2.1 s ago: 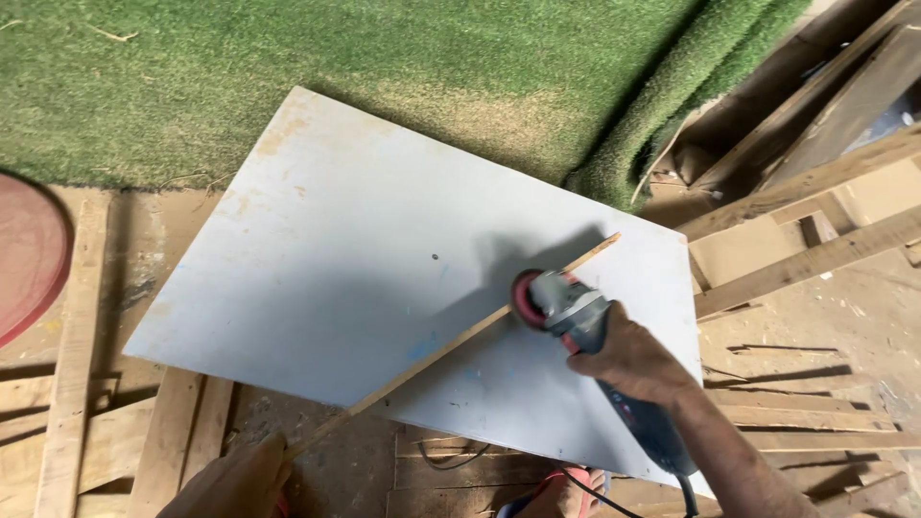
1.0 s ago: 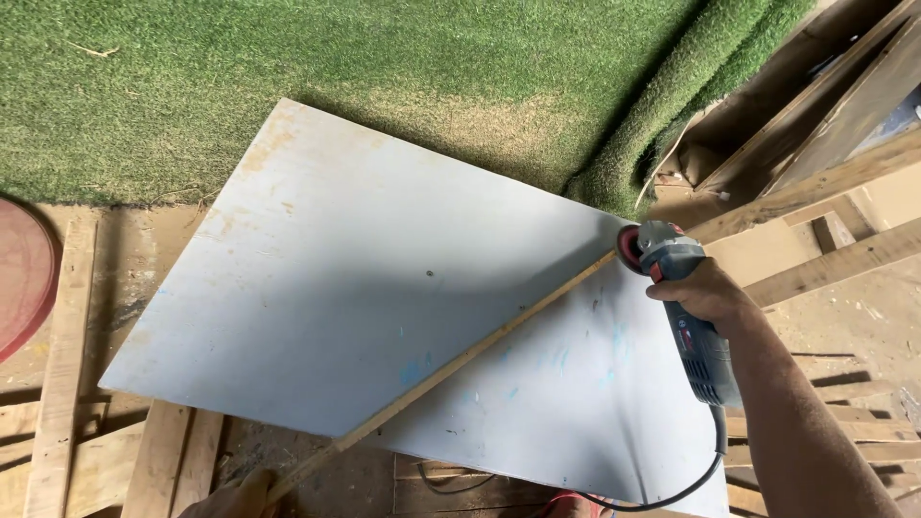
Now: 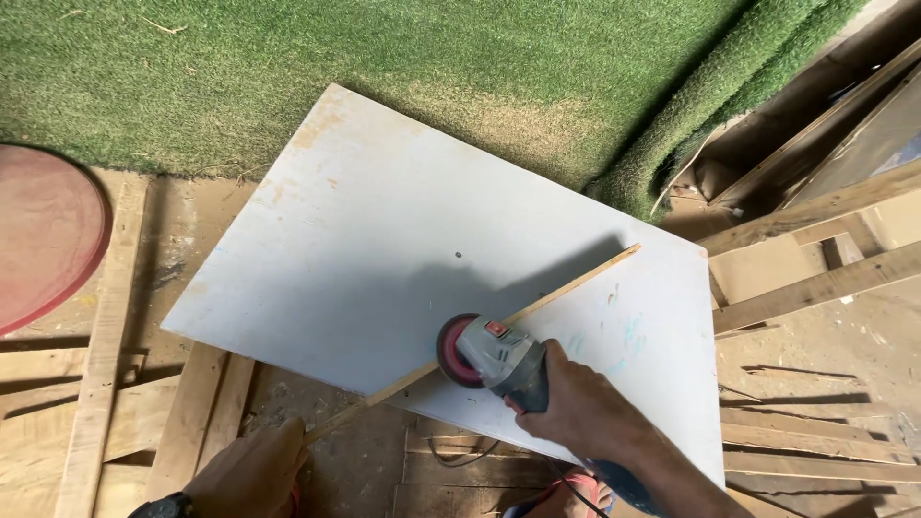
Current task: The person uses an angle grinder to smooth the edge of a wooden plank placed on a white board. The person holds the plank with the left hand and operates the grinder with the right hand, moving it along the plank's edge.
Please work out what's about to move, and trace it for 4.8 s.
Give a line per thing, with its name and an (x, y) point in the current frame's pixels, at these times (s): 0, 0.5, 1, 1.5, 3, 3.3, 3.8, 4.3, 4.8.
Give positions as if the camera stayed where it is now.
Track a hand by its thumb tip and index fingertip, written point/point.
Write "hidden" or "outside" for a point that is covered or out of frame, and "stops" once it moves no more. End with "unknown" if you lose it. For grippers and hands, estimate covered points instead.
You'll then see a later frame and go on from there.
blue and grey angle grinder: (547, 399) (680, 333) (694, 306) (581, 388) (561, 411) (485, 426) (517, 410) (601, 363) (663, 318)
left hand: (310, 453)/(294, 466) (310, 456)/(297, 462) (309, 457)/(305, 460) (304, 450)/(293, 465) (340, 434)/(317, 428) (342, 431)/(318, 427) (339, 439)/(318, 436) (334, 444)/(311, 444) (337, 445)/(311, 445)
right hand: (513, 417)/(540, 373) (644, 331)/(664, 307) (659, 299)/(665, 289) (547, 400)/(578, 357) (526, 432)/(563, 393) (444, 444)/(495, 412) (478, 421)/(518, 385) (564, 358)/(603, 335) (632, 311)/(645, 308)

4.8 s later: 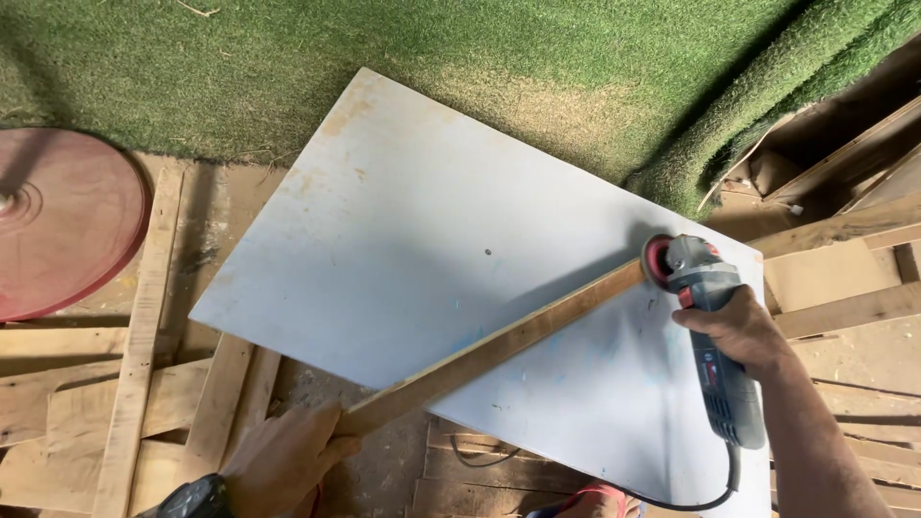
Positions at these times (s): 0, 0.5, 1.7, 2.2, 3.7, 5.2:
blue and grey angle grinder: (711, 329) (735, 305) (539, 450) (643, 406) (646, 393) (609, 410)
long narrow wooden plank: (386, 406) (391, 400) (396, 390) (379, 401) (399, 408) (393, 404)
left hand: (357, 442)/(332, 441) (353, 441)/(323, 438) (370, 413)/(352, 405) (336, 412)/(335, 425) (360, 450)/(351, 426) (341, 440)/(345, 422)
right hand: (676, 320)/(690, 317) (698, 289)/(716, 284) (504, 471)/(550, 430) (600, 409)/(639, 374) (607, 400)/(647, 368) (570, 419)/(615, 384)

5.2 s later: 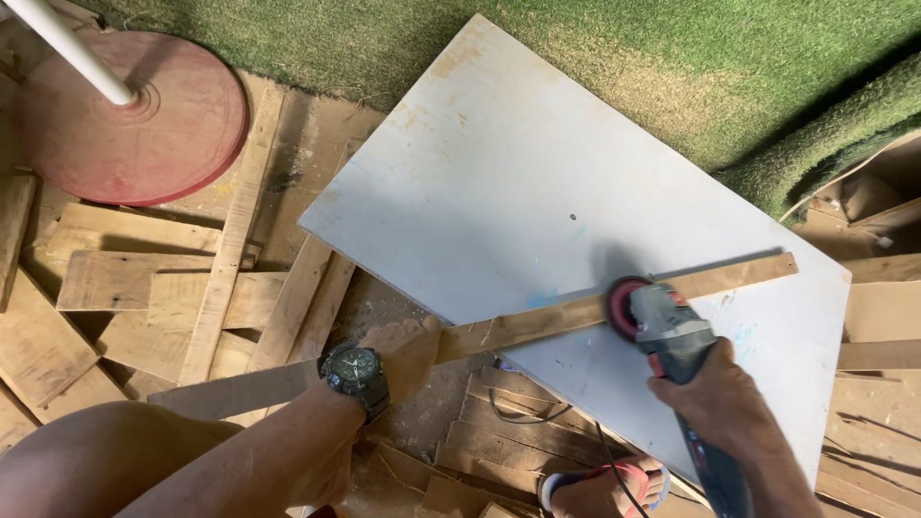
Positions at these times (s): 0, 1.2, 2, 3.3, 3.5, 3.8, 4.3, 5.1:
blue and grey angle grinder: (686, 383) (604, 397) (629, 376) (693, 383) (753, 371) (720, 382) (752, 383) (760, 367)
right hand: (647, 383)/(694, 361) (570, 396)/(612, 364) (595, 375)/(636, 353) (649, 372)/(690, 352) (712, 356)/(758, 344) (682, 376)/(720, 352) (711, 365)/(755, 352) (718, 356)/(756, 335)

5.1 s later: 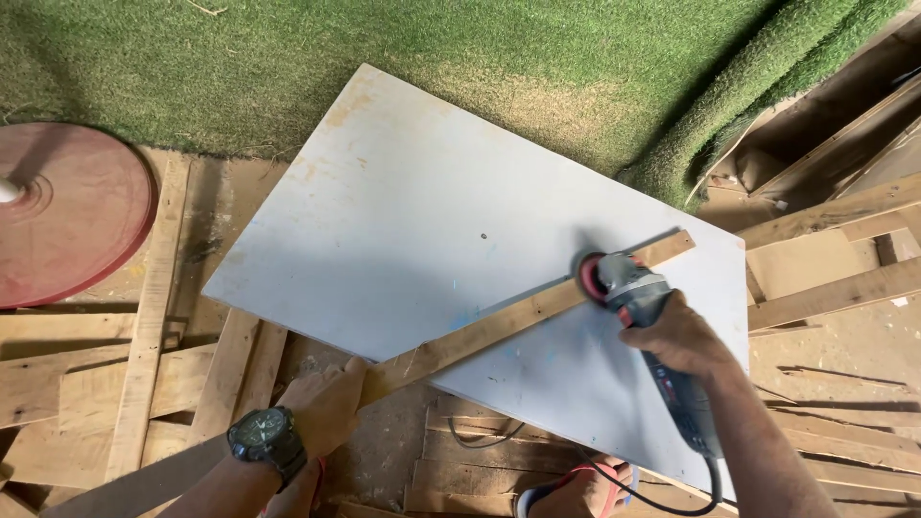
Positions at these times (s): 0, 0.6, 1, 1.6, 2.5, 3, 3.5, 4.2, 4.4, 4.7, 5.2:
blue and grey angle grinder: (659, 342) (624, 360) (650, 352) (612, 352) (652, 335) (709, 307) (665, 335) (697, 322) (716, 315) (683, 340) (643, 365)
long narrow wooden plank: (396, 373) (396, 374) (370, 390) (367, 391) (378, 391) (380, 388) (370, 391) stops
left hand: (354, 410)/(358, 385) (379, 406)/(363, 391) (329, 441)/(312, 421) (331, 437)/(309, 421) (331, 441)/(323, 405) (332, 440)/(321, 407) (331, 435)/(318, 409) (325, 439)/(316, 415) (324, 438)/(315, 413) (325, 440)/(322, 407) (324, 440)/(317, 416)
right hand: (621, 339)/(654, 313) (593, 359)/(624, 335) (610, 337)/(647, 326) (581, 352)/(611, 324) (616, 327)/(650, 311) (675, 298)/(689, 282) (631, 328)/(666, 309) (663, 312)/(709, 297) (680, 305)/(695, 296) (648, 331)/(680, 311) (609, 362)/(642, 342)

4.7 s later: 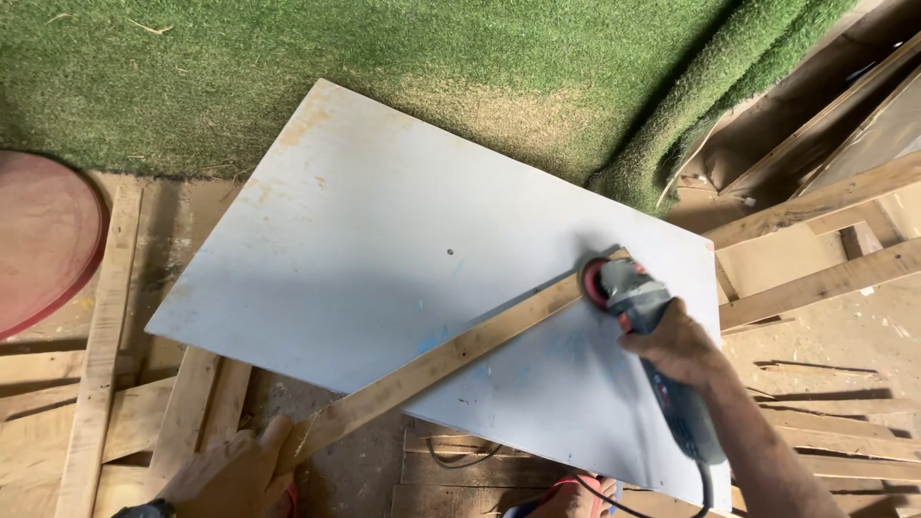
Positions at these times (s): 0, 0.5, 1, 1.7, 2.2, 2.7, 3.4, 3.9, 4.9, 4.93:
blue and grey angle grinder: (659, 348) (620, 377) (688, 322) (690, 317) (695, 320) (705, 367) (517, 413) (544, 395) (495, 408) (482, 413)
long narrow wooden plank: (340, 419) (338, 419) (345, 416) (347, 420) (345, 417) (350, 413) (349, 405) (350, 400) stops
left hand: (290, 476)/(287, 440) (289, 476)/(281, 451) (291, 473)/(284, 447) (296, 473)/(284, 446) (296, 472)/(286, 436) (311, 464)/(299, 429) (319, 417)/(299, 451) (308, 455)/(305, 421) (304, 447)/(304, 417) (304, 447)/(304, 417)
right hand: (623, 341)/(655, 318) (586, 376)/(618, 352) (656, 316)/(674, 300) (657, 309)/(663, 295) (659, 311)/(674, 301) (662, 353)/(680, 338) (475, 416)/(526, 395) (503, 403)/(550, 370) (455, 414)/(500, 377) (443, 418)/(489, 383)

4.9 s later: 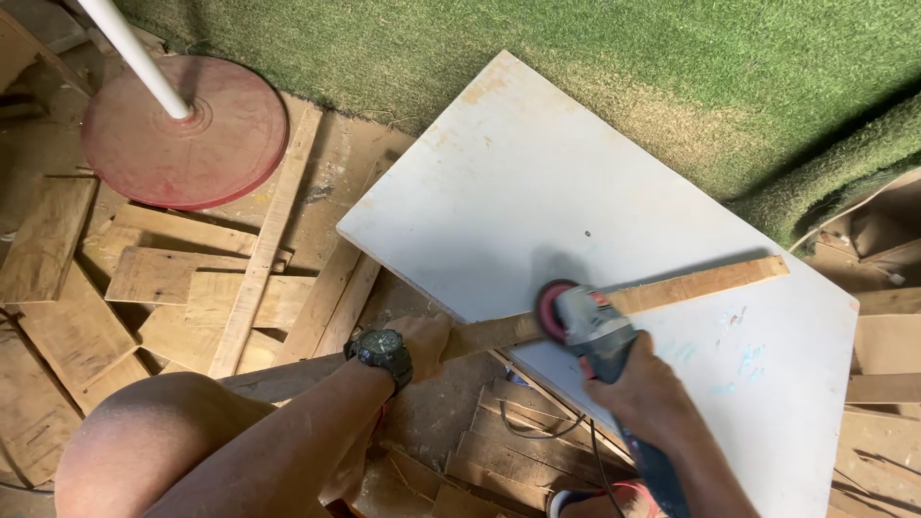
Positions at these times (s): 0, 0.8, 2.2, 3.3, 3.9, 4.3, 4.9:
blue and grey angle grinder: (616, 381) (617, 392) (715, 382) (718, 380) (744, 373) (676, 387) (727, 381)
long narrow wooden plank: (482, 337) (483, 337) (489, 336) (450, 348) (450, 350) (448, 346) (450, 340)
left hand: (438, 365)/(441, 341) (441, 368)/(440, 341) (439, 363)/(442, 335) (398, 378)/(414, 336) (399, 381)/(407, 356) (395, 381)/(399, 360) (441, 377)/(423, 340)
right hand: (580, 374)/(625, 358) (581, 385)/(625, 371) (669, 369)/(726, 363) (672, 367)/(726, 355) (700, 357)/(757, 350) (644, 371)/(685, 364) (691, 359)/(733, 351)

